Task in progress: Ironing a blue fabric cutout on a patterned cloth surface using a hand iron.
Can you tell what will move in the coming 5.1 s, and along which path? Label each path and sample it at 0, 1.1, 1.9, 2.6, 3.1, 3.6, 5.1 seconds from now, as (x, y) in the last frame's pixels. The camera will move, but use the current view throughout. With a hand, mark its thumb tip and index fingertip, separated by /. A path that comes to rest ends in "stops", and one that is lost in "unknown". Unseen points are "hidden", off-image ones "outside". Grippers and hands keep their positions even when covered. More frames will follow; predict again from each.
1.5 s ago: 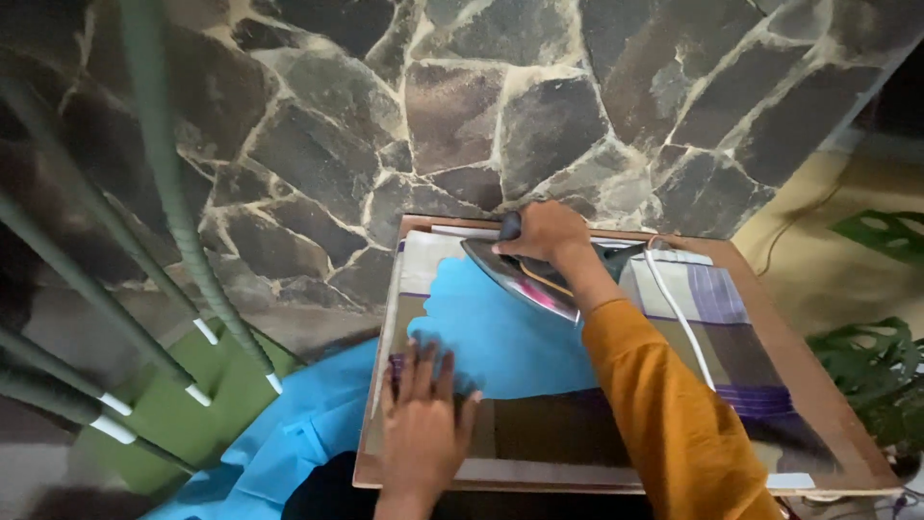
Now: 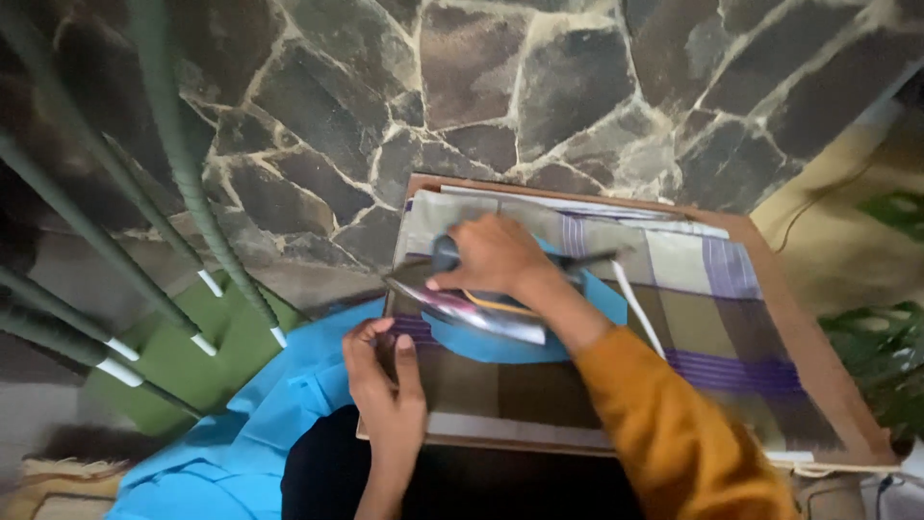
clothes iron with dark handle: (484, 300) (667, 318) (691, 274) (563, 295) (506, 249) (502, 230) (516, 323)
blue scalloped fabric cutout: (513, 311) (513, 311) (530, 293) (511, 294) (520, 288) stops
left hand: (406, 343)/(393, 326) (423, 350)/(407, 312) (441, 270)/(413, 273) (425, 271)/(412, 271) (417, 273)/(408, 263) (405, 264)/(401, 257) (356, 239)/(358, 228)
right hand: (436, 284)/(471, 267) (628, 302)/(655, 269) (647, 237)/(684, 221) (518, 281)/(547, 251) (465, 213)/(494, 202) (466, 196)/(500, 187) (470, 328)/(487, 283)

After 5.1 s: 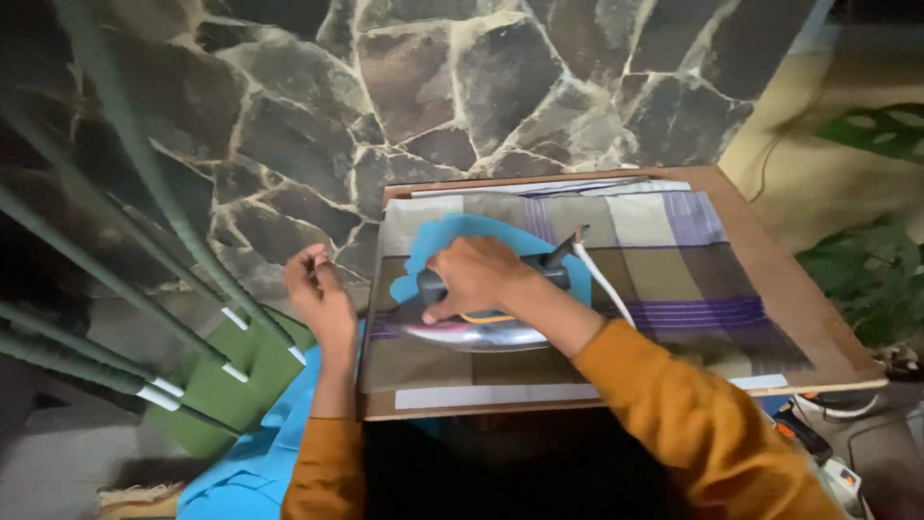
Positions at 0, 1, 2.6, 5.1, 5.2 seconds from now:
clothes iron with dark handle: (476, 312) (526, 239) hidden hidden hidden
blue scalloped fabric cutout: (484, 267) (484, 267) outside outside outside
left hand: (323, 261)/(324, 251) (422, 285)/(393, 271) outside outside outside
right hand: (432, 323)/(447, 281) (485, 225)/(515, 200) unknown

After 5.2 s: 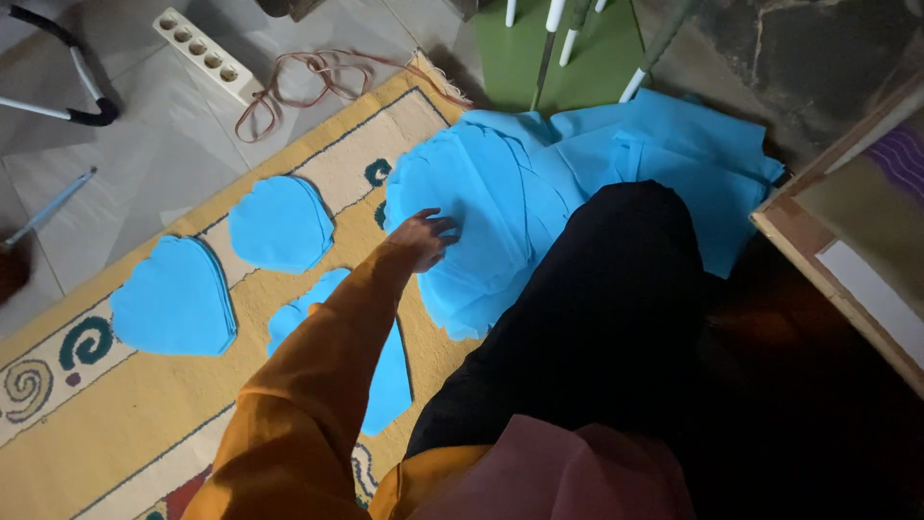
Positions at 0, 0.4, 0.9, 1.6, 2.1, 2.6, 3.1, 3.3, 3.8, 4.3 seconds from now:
blue scalloped fabric cutout: (462, 224) (458, 226) (555, 86) outside outside outside stops
left hand: (442, 254)/(455, 239) (445, 241)/(454, 233) (528, 75)/(519, 58) outside outside outside outside outside outside outside

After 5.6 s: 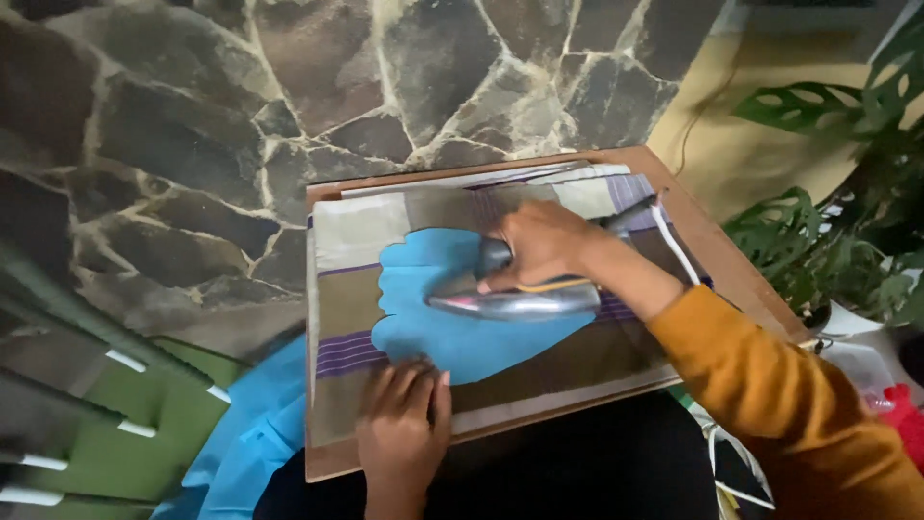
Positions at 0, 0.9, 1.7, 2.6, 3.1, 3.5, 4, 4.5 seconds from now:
clothes iron with dark handle: (523, 286) (480, 314) (481, 327) (492, 356) (507, 314) (444, 248) (537, 322) (488, 257)
left hand: (441, 379)/(437, 379) (438, 398)/(428, 394) (388, 401)/(384, 403) (347, 397)/(317, 367) (458, 392)/(448, 378) (459, 391)/(450, 374) (463, 388)/(451, 376) (483, 370)/(456, 328)
right hand: (489, 288)/(506, 256) (445, 306)/(460, 287) (442, 319)/(455, 297) (449, 366)/(462, 324) (469, 311)/(490, 277) (405, 239)/(432, 210) (497, 309)/(517, 280) (456, 240)/(481, 218)

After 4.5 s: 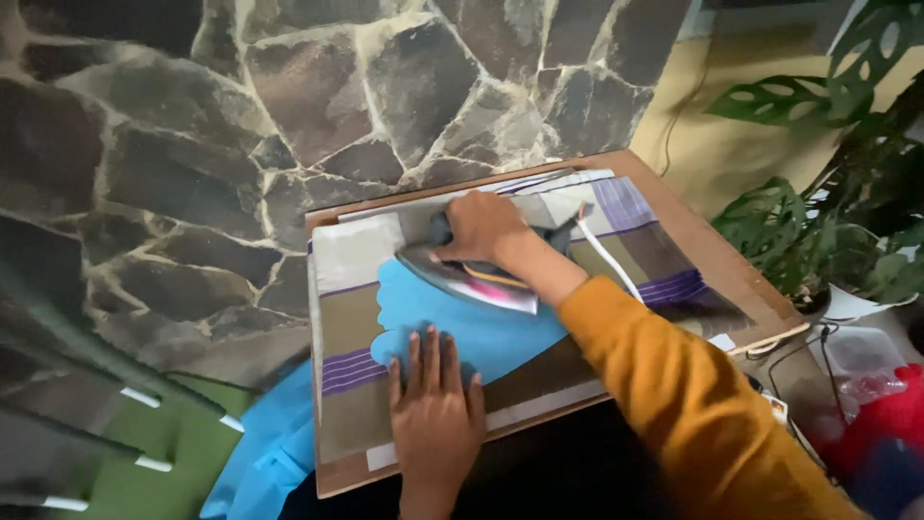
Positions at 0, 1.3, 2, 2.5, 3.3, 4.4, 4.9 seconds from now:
clothes iron with dark handle: (476, 269) (559, 314) (526, 316) (462, 260) (438, 289) (446, 356) (532, 330)
left hand: (476, 379)/(446, 339) (461, 376)/(430, 339) (469, 376)/(434, 338) (468, 376)/(447, 362) (445, 418)/(429, 399) (340, 433)/(346, 426) (475, 404)/(448, 369)
right hand: (444, 255)/(467, 232) (530, 320)/(551, 284) (485, 320)/(512, 282) (423, 253)/(452, 230) (397, 279)/(426, 250) (401, 358)/(425, 321) (494, 318)/(508, 289)

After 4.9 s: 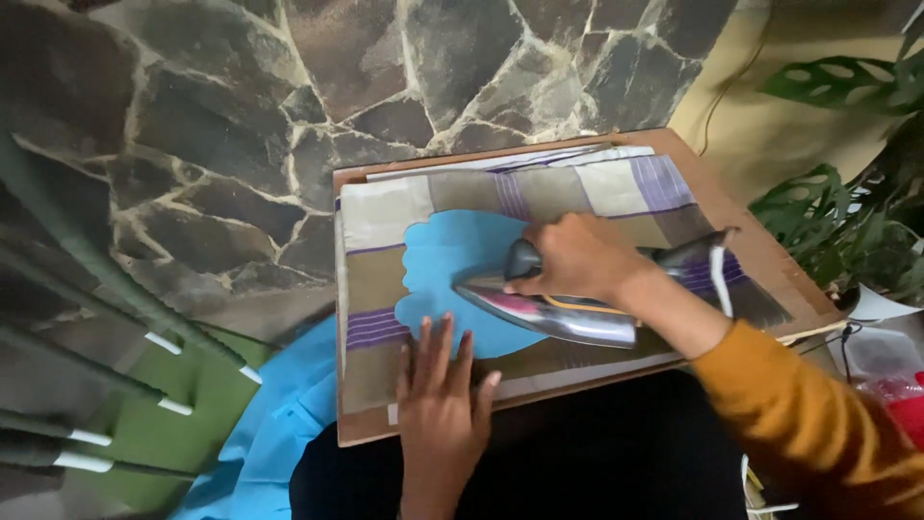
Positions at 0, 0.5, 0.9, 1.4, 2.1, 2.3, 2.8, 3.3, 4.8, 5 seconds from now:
clothes iron with dark handle: (556, 303) (463, 238) (533, 305) (550, 278) (481, 266) (507, 314) (436, 298) (547, 298) (589, 231) (600, 248)
left hand: (492, 374)/(466, 336) (497, 374)/(462, 334) (494, 379)/(459, 337) (493, 389)/(463, 347) (479, 401)/(452, 368) (448, 398)/(424, 373) (357, 390)/(316, 361) (479, 367)/(449, 325) (510, 365)/(470, 328) (510, 369)/(471, 331)
right hand: (516, 288)/(533, 258) (425, 217)/(455, 192) (490, 289)/(510, 261) (514, 267)/(551, 247) (437, 250)/(463, 224) (467, 300)/(489, 274) (390, 297)/(422, 264) (507, 287)/(519, 262) (551, 221)/(577, 192) (569, 245)/(579, 222)

